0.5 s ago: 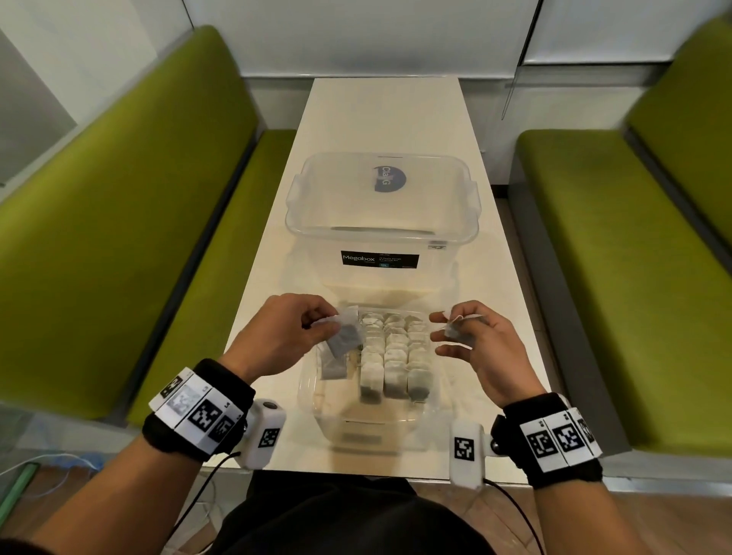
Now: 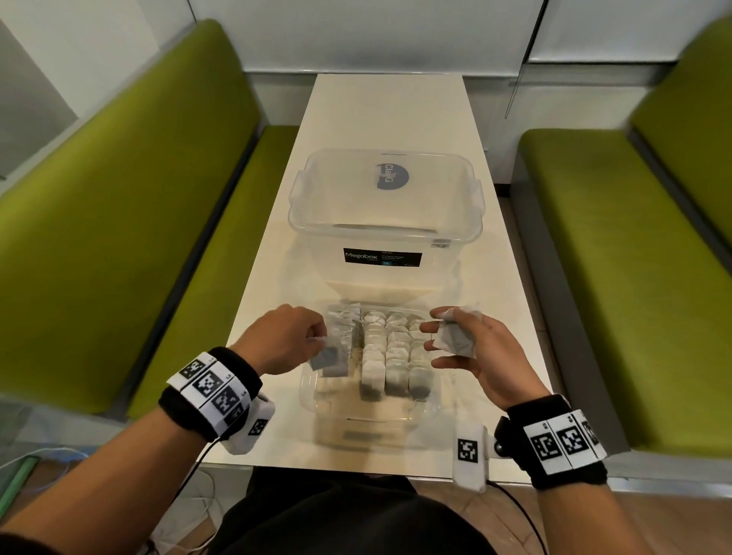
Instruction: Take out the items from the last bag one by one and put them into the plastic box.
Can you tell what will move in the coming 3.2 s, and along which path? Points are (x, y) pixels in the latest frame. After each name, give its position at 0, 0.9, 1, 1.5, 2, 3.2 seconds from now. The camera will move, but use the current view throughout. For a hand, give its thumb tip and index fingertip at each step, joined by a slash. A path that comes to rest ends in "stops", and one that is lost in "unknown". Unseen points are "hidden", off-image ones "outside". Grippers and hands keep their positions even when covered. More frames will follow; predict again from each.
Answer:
small grey-white sachet: (327, 352) (334, 361) (333, 365) (332, 373) (332, 373) hidden
small grey-white sachet: (455, 335) (447, 333) (444, 334) (434, 340) (405, 345) (334, 366)
left hand: (321, 337)/(320, 339) (323, 337)/(330, 337) (323, 335)/(331, 333) (359, 321)/(362, 311) (395, 325)/(396, 323) (333, 338)/(339, 340)
right hand: (450, 312)/(432, 318) (442, 332)/(422, 323) (441, 337)/(419, 327) (430, 327)/(411, 336) (406, 339)/(391, 345) (452, 382)/(455, 326)

